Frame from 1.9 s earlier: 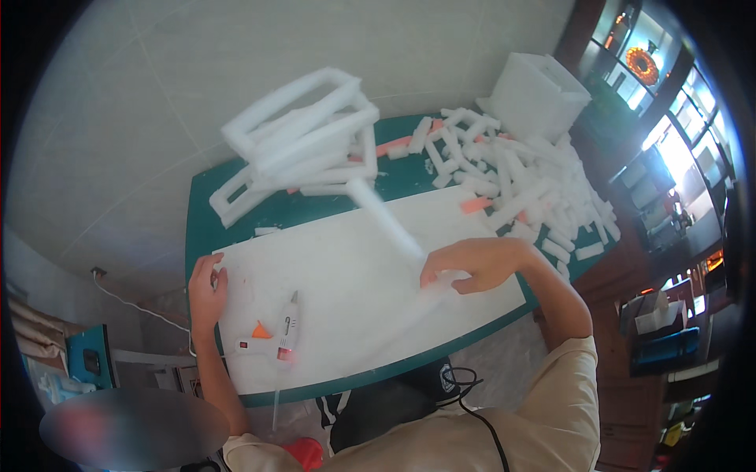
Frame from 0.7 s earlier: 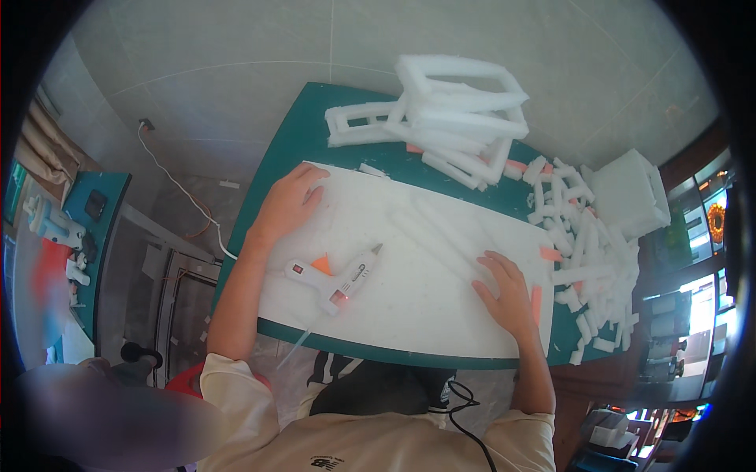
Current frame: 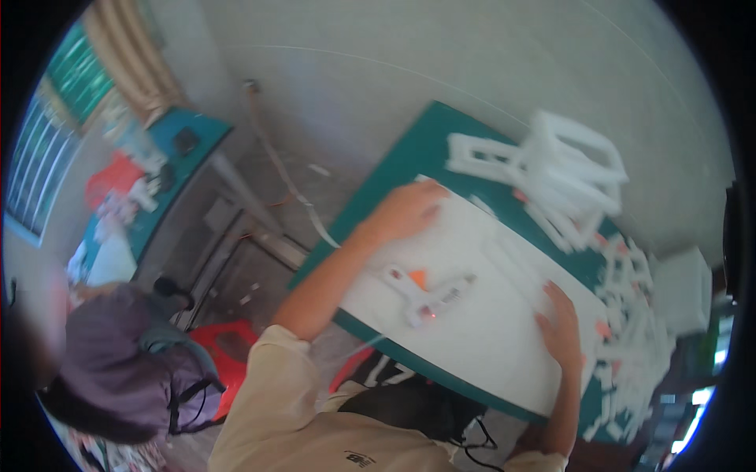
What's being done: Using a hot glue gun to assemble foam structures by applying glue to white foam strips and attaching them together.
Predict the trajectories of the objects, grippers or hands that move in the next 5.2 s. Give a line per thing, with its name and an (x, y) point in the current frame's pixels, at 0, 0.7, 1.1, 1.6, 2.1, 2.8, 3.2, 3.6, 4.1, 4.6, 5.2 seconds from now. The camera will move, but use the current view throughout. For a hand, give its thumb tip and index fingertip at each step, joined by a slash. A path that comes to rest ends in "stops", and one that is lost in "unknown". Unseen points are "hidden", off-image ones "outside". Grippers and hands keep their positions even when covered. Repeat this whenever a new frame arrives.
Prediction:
long white foam strip: (520, 251) (506, 247) (507, 250) (508, 251) (482, 248) (489, 244) (491, 249) (472, 234) (484, 234) stops
long white foam strip: (510, 270) (496, 262) (496, 263) (498, 263) (477, 262) (484, 260) (487, 263) (469, 249) (481, 253) stops
small white foam offcut: (592, 431) (592, 431) (592, 431) (592, 431) (592, 431) (592, 431) (592, 431) (592, 431) (595, 429) (597, 427) (595, 402)
left hand: (437, 211)/(446, 199) (438, 215)/(450, 202) (436, 212)/(448, 202) (441, 218)/(451, 207) (438, 237)/(462, 216) (435, 243)/(457, 216) (433, 243)/(451, 214) (413, 233)/(435, 205) (415, 231)/(440, 207) (417, 229)/(440, 205) (422, 236)/(451, 201)
right hand: (543, 322)/(549, 291) (530, 304)/(536, 273) (537, 295)/(541, 271) (535, 302)/(545, 271) (523, 298)/(530, 270) (537, 300)/(555, 266) (536, 302)/(550, 272) (522, 290)/(534, 261) (619, 371)/(627, 356) (585, 427)/(599, 422) (595, 418)/(605, 409)

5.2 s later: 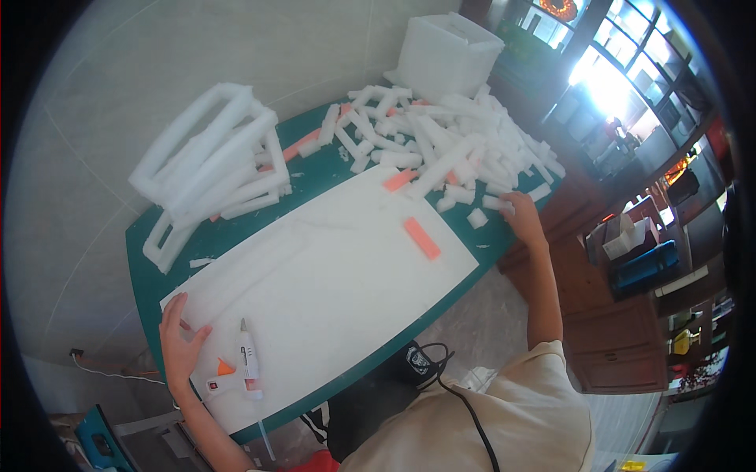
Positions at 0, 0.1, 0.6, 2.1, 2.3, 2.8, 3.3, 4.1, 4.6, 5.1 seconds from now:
short white foam block: (496, 203) (497, 199) (465, 179) (204, 313) (208, 316) (212, 321) (216, 335) (153, 327) (159, 314) (173, 447)
short white foam block: hidden hidden hidden hidden hidden hidden (232, 306) (268, 232) (306, 248) (305, 243)
left hand: (206, 335)/(184, 296) (205, 334)/(183, 296) (195, 328)/(174, 298) (215, 318)/(204, 306) (218, 320)/(209, 309) (224, 326)/(218, 312) (230, 339)/(226, 320) (168, 331)/(160, 309) (166, 319)/(164, 292) (201, 449)/(161, 426)
right hand: (504, 212)/(502, 197) (504, 209)/(504, 193) (477, 192)/(476, 165) (225, 299)/(208, 297) (233, 295)/(212, 299) (229, 300)/(220, 304) (234, 305)/(225, 313) (280, 240)/(259, 233) (316, 256)/(297, 249) (311, 238)/(303, 233)

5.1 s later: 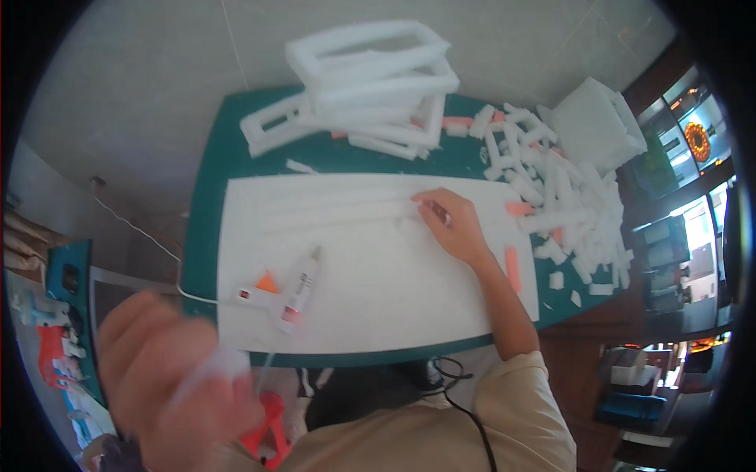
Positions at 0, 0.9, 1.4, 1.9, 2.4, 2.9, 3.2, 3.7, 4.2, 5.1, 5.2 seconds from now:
short white foam block: (216, 375) (316, 440) (341, 462) (337, 462) (334, 462) (321, 456) (316, 453) (360, 276) (354, 234) (405, 211) (403, 215)
short white foam block: (419, 212) (412, 212) (401, 213) (408, 214) (407, 214) (408, 214) (421, 212) (408, 232) stops
left hand: (237, 379)/(222, 346) (288, 452)/outside (341, 464)/outside unknown
right hand: (427, 211)/(422, 203) (419, 211)/(413, 202) (417, 213)/(410, 204) (419, 215)/(412, 205) (414, 215)/(407, 205) (413, 216)/(406, 205) (427, 211)/(421, 201) (420, 234)/(411, 212) (382, 236)/(379, 223) (416, 214)/(406, 205) (414, 218)/(405, 209)

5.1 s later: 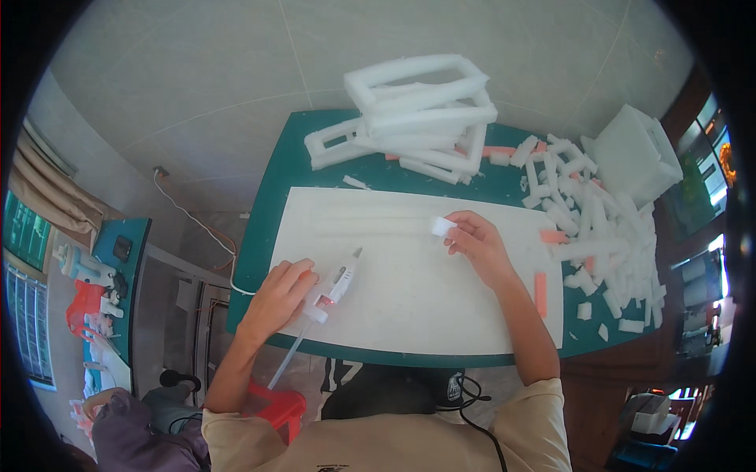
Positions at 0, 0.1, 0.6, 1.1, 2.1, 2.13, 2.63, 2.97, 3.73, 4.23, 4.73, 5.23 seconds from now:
white hot glue gun: (331, 289) (328, 285) (364, 300) (362, 302) (361, 295) (361, 295) (370, 296) stops
long white foam strip: (376, 212) (376, 212) (376, 212) (376, 212) (376, 212) (376, 212) (376, 212) (376, 212) (376, 212) (390, 207) stops
short white foam block: (443, 228) (440, 231) (425, 253) (424, 257) (430, 254) (431, 254) (453, 224) (458, 220) (469, 210) (506, 185) (470, 202) (463, 208)
left hand: (304, 299)/(313, 282) (308, 298)/(311, 280) (341, 310)/(344, 287) (342, 313)/(339, 294) (340, 308)/(340, 285) (339, 309)/(340, 284) (335, 302)/(355, 285) (340, 313)/(355, 294) (348, 260)/(356, 240) (378, 223)/(385, 203) (387, 218)/(395, 206) (389, 219)/(397, 208)
right hand: (451, 232)/(444, 223) (449, 234)/(443, 226) (435, 256)/(427, 248) (433, 261)/(425, 250) (437, 257)/(429, 247) (438, 257)/(431, 247) (460, 229)/(451, 221) (468, 221)/(456, 211) (482, 212)/(466, 202) (519, 195)/(505, 183) (487, 201)/(476, 195) (475, 204)/(469, 201)

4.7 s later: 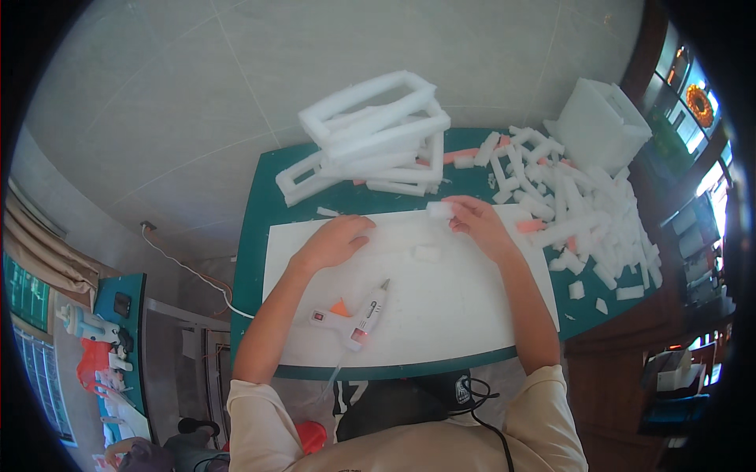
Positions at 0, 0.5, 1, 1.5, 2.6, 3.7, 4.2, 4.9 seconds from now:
short white foam block: (441, 210) (436, 216) (433, 217) stops
right hand: (456, 205)/(445, 202) (446, 211)/(441, 209) (443, 212)/(442, 207) (429, 213)/(433, 209) (431, 225)/(420, 207) (430, 228)/(417, 204) (430, 227)/(428, 207) (430, 228)/(429, 208)

